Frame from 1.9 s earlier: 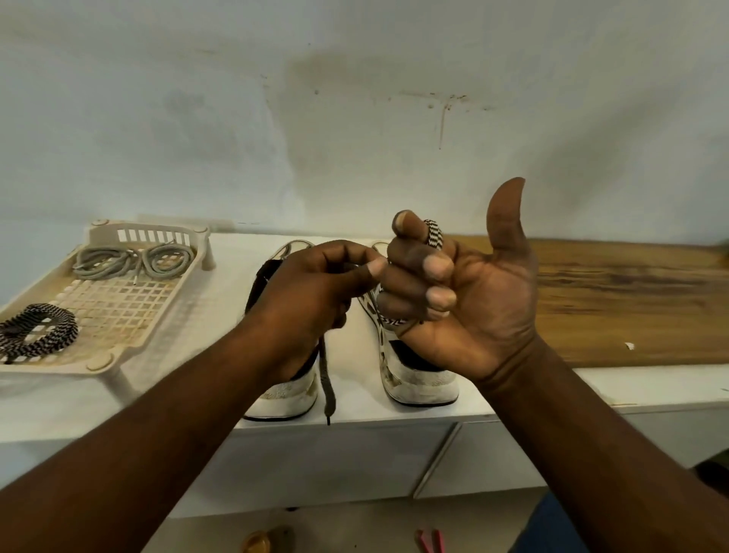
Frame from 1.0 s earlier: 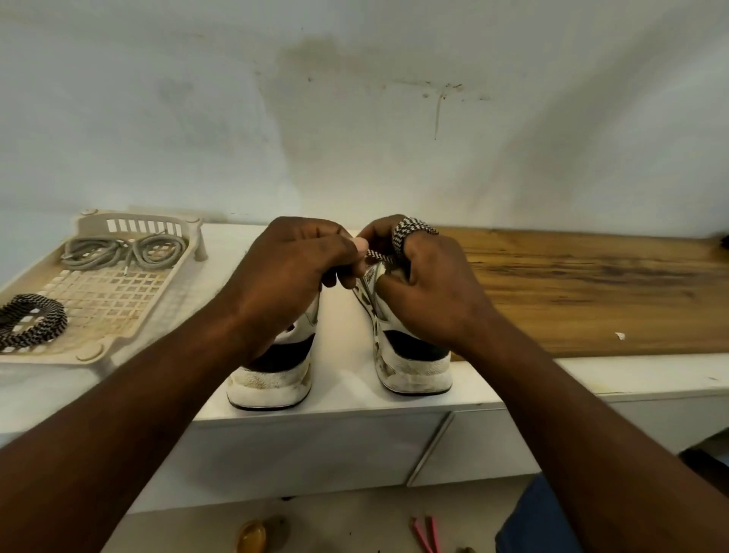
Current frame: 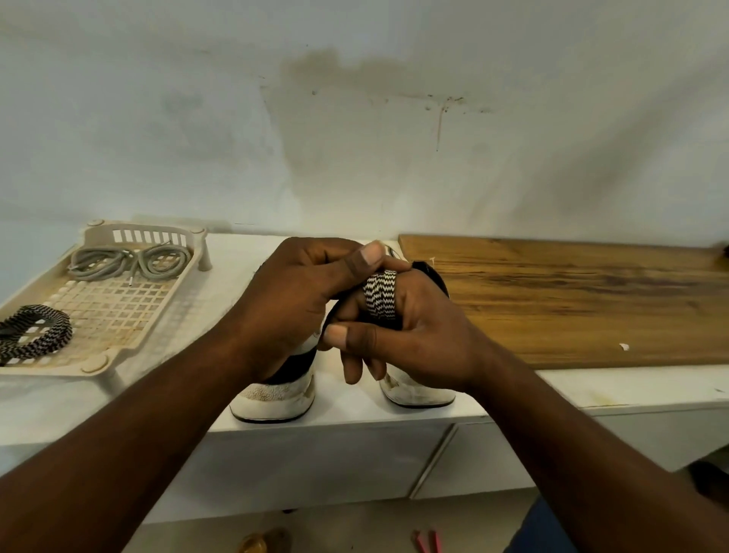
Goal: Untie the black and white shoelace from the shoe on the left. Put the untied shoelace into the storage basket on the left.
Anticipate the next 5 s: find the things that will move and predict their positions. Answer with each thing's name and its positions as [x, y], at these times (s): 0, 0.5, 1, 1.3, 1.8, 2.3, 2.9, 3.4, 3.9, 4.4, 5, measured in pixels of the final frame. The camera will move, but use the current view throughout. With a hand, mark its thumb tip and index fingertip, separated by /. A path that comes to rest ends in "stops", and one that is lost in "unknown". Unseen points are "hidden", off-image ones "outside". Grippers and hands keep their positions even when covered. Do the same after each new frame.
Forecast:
black and white patterned shoelace: [380, 294] [400, 276] [405, 289] [388, 268] [323, 291] [254, 284] [128, 263] [88, 313] [103, 335] [107, 336] hidden
left hand: [373, 245]/[394, 266] [359, 287]/[387, 274] [360, 264]/[364, 246] [348, 270]/[358, 266] [280, 265]/[312, 280] [225, 261]/[236, 270] [114, 252]/[105, 243] [61, 306]/[79, 304] [97, 327]/[92, 319] [125, 275]/[143, 267] [156, 269]/[166, 255]
right hand: [335, 324]/[339, 337] [367, 294]/[339, 328] [412, 231]/[333, 317] [386, 241]/[345, 286] [328, 228]/[274, 263] [284, 230]/[264, 264] [166, 228]/[162, 245] [103, 288]/[117, 280] [116, 309]/[125, 301] [144, 281]/[139, 265] [218, 276]/[214, 278]

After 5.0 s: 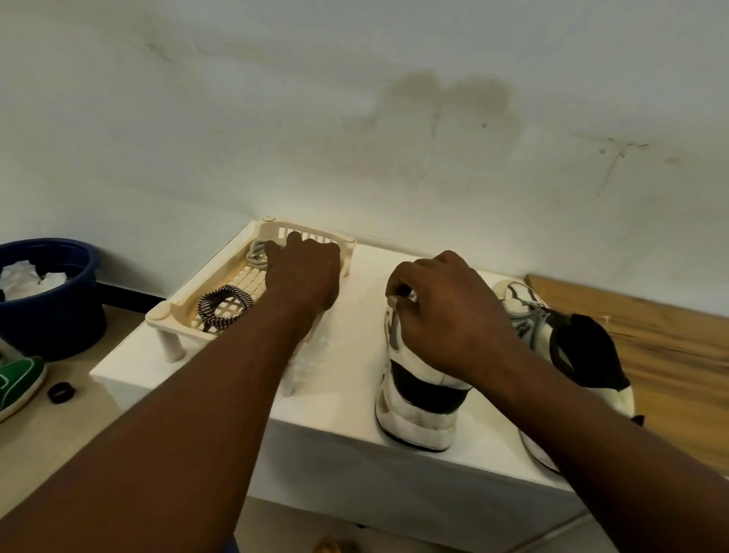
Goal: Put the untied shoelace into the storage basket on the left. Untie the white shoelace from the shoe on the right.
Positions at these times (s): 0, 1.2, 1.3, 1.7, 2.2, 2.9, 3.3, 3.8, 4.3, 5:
off-white shoelace: hidden [579, 283] [581, 302] [564, 300] [607, 339] [586, 376] [584, 390] [598, 372] [569, 390] [543, 422]
white and black sneaker: [573, 359] [573, 359] [573, 359] [573, 359] [590, 384] [540, 400] [528, 401] [559, 402] [523, 402] [514, 424]
left hand: [320, 271]/[327, 259] [525, 249]/[533, 232] [539, 254]/[546, 234] [586, 277]/[588, 264] [584, 329]/[559, 295] [530, 350]/[552, 318] [529, 352]/[553, 303] [581, 336]/[624, 324] [515, 334]/[544, 337] [559, 357]/[558, 370]
right hand: [399, 295]/[394, 296] [621, 288]/[608, 266] [615, 316]/[608, 281] [600, 277]/[593, 274] [665, 306]/[636, 292] [644, 362]/[610, 342] [617, 355]/[619, 360] [690, 336]/[666, 320] [626, 350]/[620, 335] [591, 371]/[583, 373]

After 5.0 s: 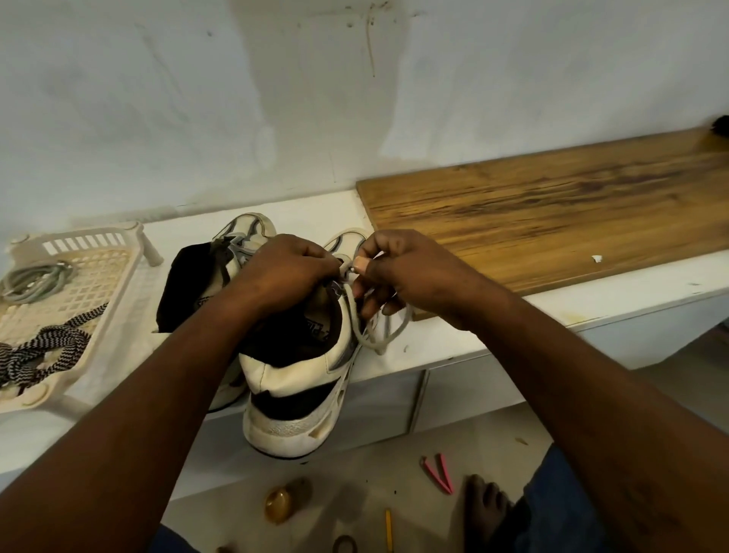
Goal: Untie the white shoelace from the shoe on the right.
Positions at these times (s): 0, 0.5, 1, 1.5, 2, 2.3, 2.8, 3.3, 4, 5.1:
off-white shoelace: [374, 322] [375, 305] [388, 333] [437, 323] [435, 324] [434, 326] [421, 316] [406, 315] [411, 313] [339, 268]
white and black sneaker: [308, 348] [307, 350] [305, 350] [310, 348] [311, 350] [314, 348] [312, 348] [330, 344] [334, 345] [354, 347]
left hand: [341, 265]/[342, 278] [330, 279]/[345, 273] [330, 283]/[343, 277] [336, 278]/[346, 279] [324, 276]/[344, 272] [337, 270]/[352, 273] [323, 259]/[332, 262] [281, 225]/[284, 228] [337, 259]/[330, 263] [329, 260]/[305, 284]
right hand: [363, 268]/[356, 273] [368, 251]/[366, 259] [370, 292]/[371, 305] [355, 262]/[361, 255] [354, 265]/[356, 261] [358, 274]/[359, 268] [359, 274]/[355, 258] [365, 271]/[338, 249] [335, 273]/[344, 245] [349, 265]/[349, 248]

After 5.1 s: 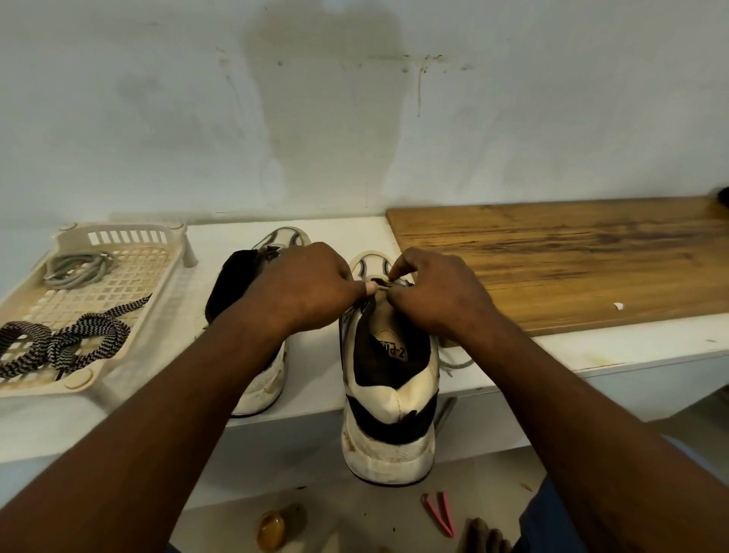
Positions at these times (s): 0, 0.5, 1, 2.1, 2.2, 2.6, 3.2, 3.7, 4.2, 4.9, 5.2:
off-white shoelace: [382, 287] [383, 251] [382, 272] [465, 313] [462, 331] [457, 327] [452, 360] [381, 256] [394, 262] [370, 264] [380, 259]
left hand: [376, 278]/[348, 300] [381, 204]/[371, 243] [388, 247]/[361, 269] [384, 287]/[375, 283] [376, 285]/[363, 282] [375, 284]/[370, 261] [363, 245]/[380, 228] [343, 254]/[354, 251] [359, 249]/[355, 263] [364, 249]/[360, 265] [363, 254]/[363, 266]
right hand: [391, 286]/[390, 270] [390, 283]/[390, 272] [392, 282]/[392, 272] [434, 268]/[436, 275] [456, 311]/[466, 313] [432, 296]/[423, 298] [366, 269]/[360, 243] [389, 262]/[382, 229] [420, 248]/[420, 229] [369, 266]/[369, 255] [386, 267]/[386, 243]

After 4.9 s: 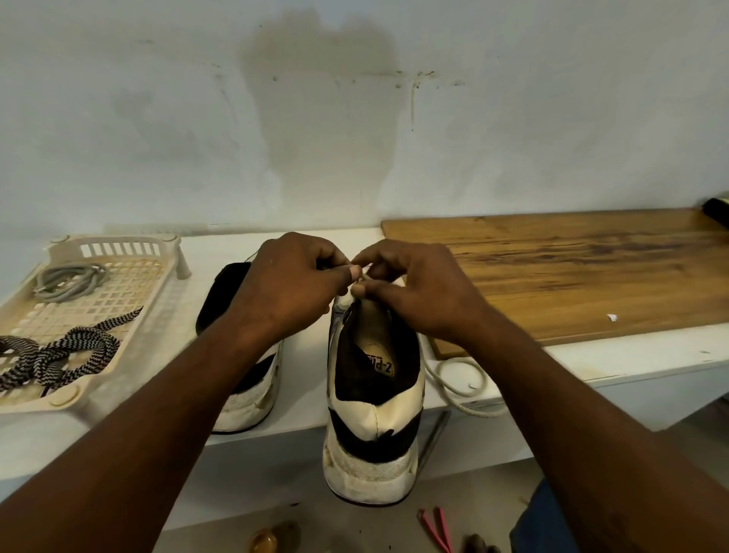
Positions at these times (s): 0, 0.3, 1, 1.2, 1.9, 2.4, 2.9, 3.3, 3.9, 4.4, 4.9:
off-white shoelace: [362, 277] [372, 272] [398, 299] [364, 289] [359, 295] [356, 298] [353, 293] [364, 290] [362, 295] [328, 298] [343, 282]
left hand: [356, 262]/[352, 278] [356, 267]/[355, 279] [369, 298]/[362, 283] [349, 295]/[357, 288] [330, 298]/[343, 296] [332, 306]/[347, 299] [336, 284]/[345, 288] [343, 277]/[348, 285] [327, 284]/[329, 293] [318, 240]/[305, 257] [335, 225]/[336, 250]
right hand: [361, 279]/[361, 267] [379, 280]/[378, 256] [381, 270]/[385, 273] [377, 288]/[372, 289] [358, 291]/[361, 291] [356, 306]/[355, 303] [356, 296]/[355, 293] [359, 302]/[366, 276] [357, 303]/[364, 273] [354, 299]/[367, 275] [355, 295]/[364, 274]

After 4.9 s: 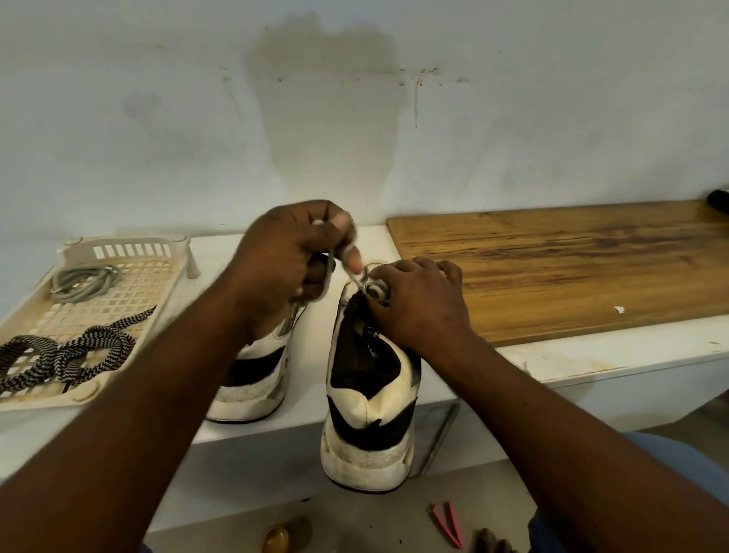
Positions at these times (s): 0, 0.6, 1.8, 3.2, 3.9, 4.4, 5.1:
off-white shoelace: [353, 276] [345, 260] [381, 294] [420, 143] hidden hidden [490, 306]
white and black sneaker: [371, 379] [373, 378] [390, 389] stops
left hand: [345, 220]/[346, 245] [330, 224]/[316, 252] [335, 275]/[340, 286] outside unknown
right hand: [364, 291]/[372, 270] [363, 294]/[370, 270] [370, 312]/[384, 292] outside unknown

